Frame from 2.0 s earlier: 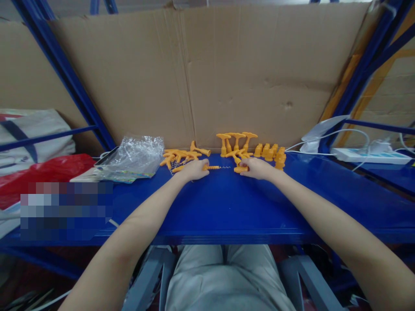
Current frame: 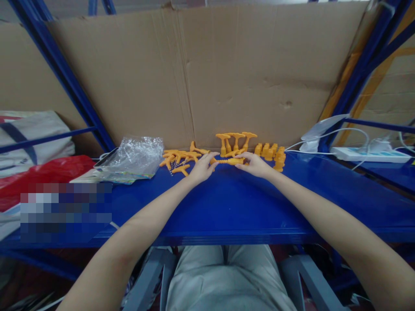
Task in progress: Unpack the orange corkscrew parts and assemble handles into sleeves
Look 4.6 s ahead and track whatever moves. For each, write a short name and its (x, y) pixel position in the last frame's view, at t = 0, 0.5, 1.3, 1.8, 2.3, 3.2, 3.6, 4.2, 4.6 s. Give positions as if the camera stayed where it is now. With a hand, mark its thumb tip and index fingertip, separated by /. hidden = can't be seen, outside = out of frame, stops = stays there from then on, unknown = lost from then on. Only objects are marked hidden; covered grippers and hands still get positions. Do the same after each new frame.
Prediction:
orange T-shaped corkscrew handle: (215, 162) (215, 161) (215, 162) (215, 161) (215, 161) (215, 159) (215, 159) (212, 156) (227, 156)
orange corkscrew sleeve: (235, 162) (233, 160) (232, 161) (232, 160) (232, 161) (232, 158) (232, 159) (214, 171) (231, 167)
left hand: (216, 162)/(218, 154) (215, 162)/(216, 161) (215, 163)/(215, 162) (216, 163)/(215, 162) (219, 161)/(215, 161) (219, 159)/(215, 157) (219, 160)/(216, 157) (208, 157)/(222, 149) (224, 157)/(232, 151)
right hand: (234, 164)/(231, 159) (235, 164)/(234, 157) (234, 164)/(238, 162) (234, 166)/(237, 158) (233, 161)/(238, 162) (234, 152)/(240, 164) (234, 153)/(237, 164) (243, 157)/(247, 162) (250, 155)/(248, 157)

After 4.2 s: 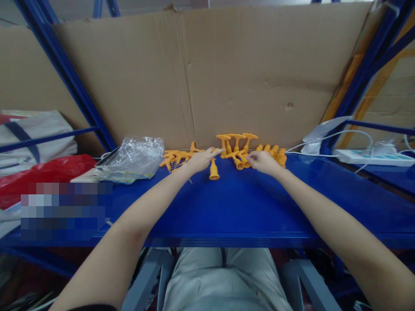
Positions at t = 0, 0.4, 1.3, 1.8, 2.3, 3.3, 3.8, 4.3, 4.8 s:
orange T-shaped corkscrew handle: (213, 156) (227, 157) stops
orange corkscrew sleeve: (214, 172) (231, 168) stops
assembled orange corkscrew: (197, 149) (197, 149) (197, 149) (201, 151) (204, 149) (211, 146) stops
left hand: (209, 157)/(222, 150) (224, 158)/(232, 152) (229, 159)/(231, 156) (211, 157)/(206, 152) unknown
right hand: (244, 159)/(247, 163) (251, 156)/(248, 159) (251, 165)/(247, 164) stops

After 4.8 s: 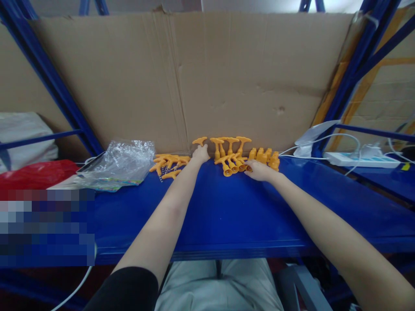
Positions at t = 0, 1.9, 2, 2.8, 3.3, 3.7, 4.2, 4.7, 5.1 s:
orange T-shaped corkscrew handle: hidden hidden hidden (183, 159) (186, 161) (186, 148) (199, 169) (203, 171) (204, 170)
orange corkscrew sleeve: (274, 164) (274, 164) (274, 165) (269, 169) (263, 168) (261, 166) (261, 167) (260, 167) (255, 159)
left hand: (206, 155)/(206, 148) (207, 156)/(208, 149) (205, 156)/(206, 148) (203, 156)/(205, 153) (184, 168)/(190, 169) (182, 140)/(188, 146) (201, 161)/(200, 165) (205, 173)/(204, 174) (206, 173)/(207, 172)
right hand: (245, 171)/(242, 167) (248, 167)/(244, 162) (254, 162)/(251, 158) (266, 169)/(265, 167) (262, 173)/(261, 165) (255, 168)/(261, 167) (254, 172)/(263, 173) (255, 170)/(262, 169) (257, 163)/(254, 159)

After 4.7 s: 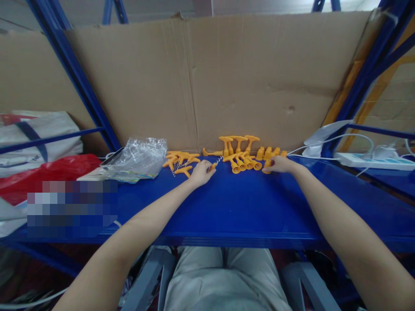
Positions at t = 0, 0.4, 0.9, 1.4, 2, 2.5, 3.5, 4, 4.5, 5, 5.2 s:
orange corkscrew sleeve: (267, 166) (263, 158) (240, 165) (240, 164) (235, 168) (235, 166) (233, 161) stops
left hand: (214, 170)/(212, 171) (215, 169)/(215, 169) (215, 170)/(216, 171) (215, 169)/(214, 172) (214, 170)/(214, 171) (218, 169)/(216, 167) (217, 166)/(213, 164) stops
right hand: (263, 169)/(269, 168) (264, 162)/(261, 158) (241, 169)/(237, 164) (240, 168)/(238, 163) (236, 171)/(230, 167) (235, 169)/(228, 164) (236, 166)/(234, 157) (235, 154)/(237, 169) (236, 154)/(238, 170) (234, 164)/(236, 167) (234, 156)/(238, 171)

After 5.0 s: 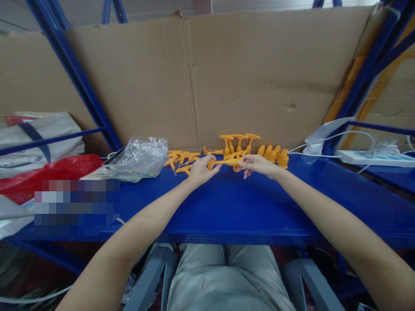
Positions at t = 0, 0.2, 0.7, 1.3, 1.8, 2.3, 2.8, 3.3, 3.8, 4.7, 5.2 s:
orange T-shaped corkscrew handle: (215, 162) (215, 163) (215, 162) (216, 161) (216, 161) (216, 160) (228, 148) (226, 156) (222, 158) (222, 158) hidden
orange corkscrew sleeve: (234, 162) (234, 161) (234, 161) (234, 159) (235, 158) (235, 158) (242, 150) (230, 163) (229, 167) stops
orange T-shaped corkscrew handle: (184, 170) (184, 170) (184, 170) (184, 170) (184, 170) (184, 170) (187, 172) (188, 172) (194, 172) (200, 170) (214, 161)
orange corkscrew sleeve: (283, 160) (283, 160) (283, 160) (283, 160) (283, 160) (283, 160) (283, 160) (283, 160) (283, 160) (278, 159) (247, 160)
left hand: (219, 165)/(215, 162) (219, 164)/(215, 161) (220, 164)/(215, 161) (220, 162)/(216, 161) (220, 163)/(216, 161) (220, 164)/(218, 156) (195, 176)/(204, 166) (188, 176)/(196, 170) (193, 171)/(196, 172) (198, 169)/(199, 170) (211, 164)/(213, 161)
right hand: (235, 162)/(237, 166) (236, 154)/(239, 169) (235, 164)/(237, 164) (234, 153)/(239, 164) (235, 152)/(240, 163) (237, 151)/(236, 159) (232, 151)/(239, 148) (225, 169)/(227, 160) (249, 153)/(247, 144) (271, 165)/(273, 162) (247, 164)/(242, 159)

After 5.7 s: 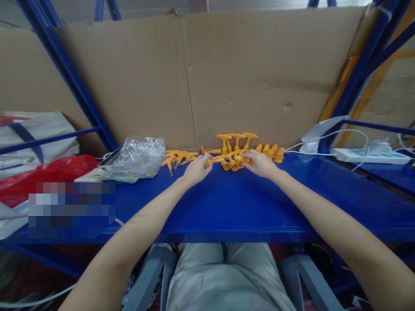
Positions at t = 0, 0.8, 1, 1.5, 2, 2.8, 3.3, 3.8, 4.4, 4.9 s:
orange corkscrew sleeve: (243, 159) (236, 162) (235, 160) (235, 160) (233, 161) (233, 159) (232, 161) (232, 157) (231, 160) (231, 161)
left hand: (210, 164)/(211, 160) (215, 165)/(216, 160) stops
right hand: (243, 163)/(238, 156) (236, 165)/(228, 158) (234, 164)/(232, 157) (237, 163)/(235, 157) (234, 154)/(239, 162) (237, 150)/(238, 164) (234, 154)/(234, 164) (234, 161)/(233, 154) (233, 160)/(234, 161) (234, 160)/(234, 161)

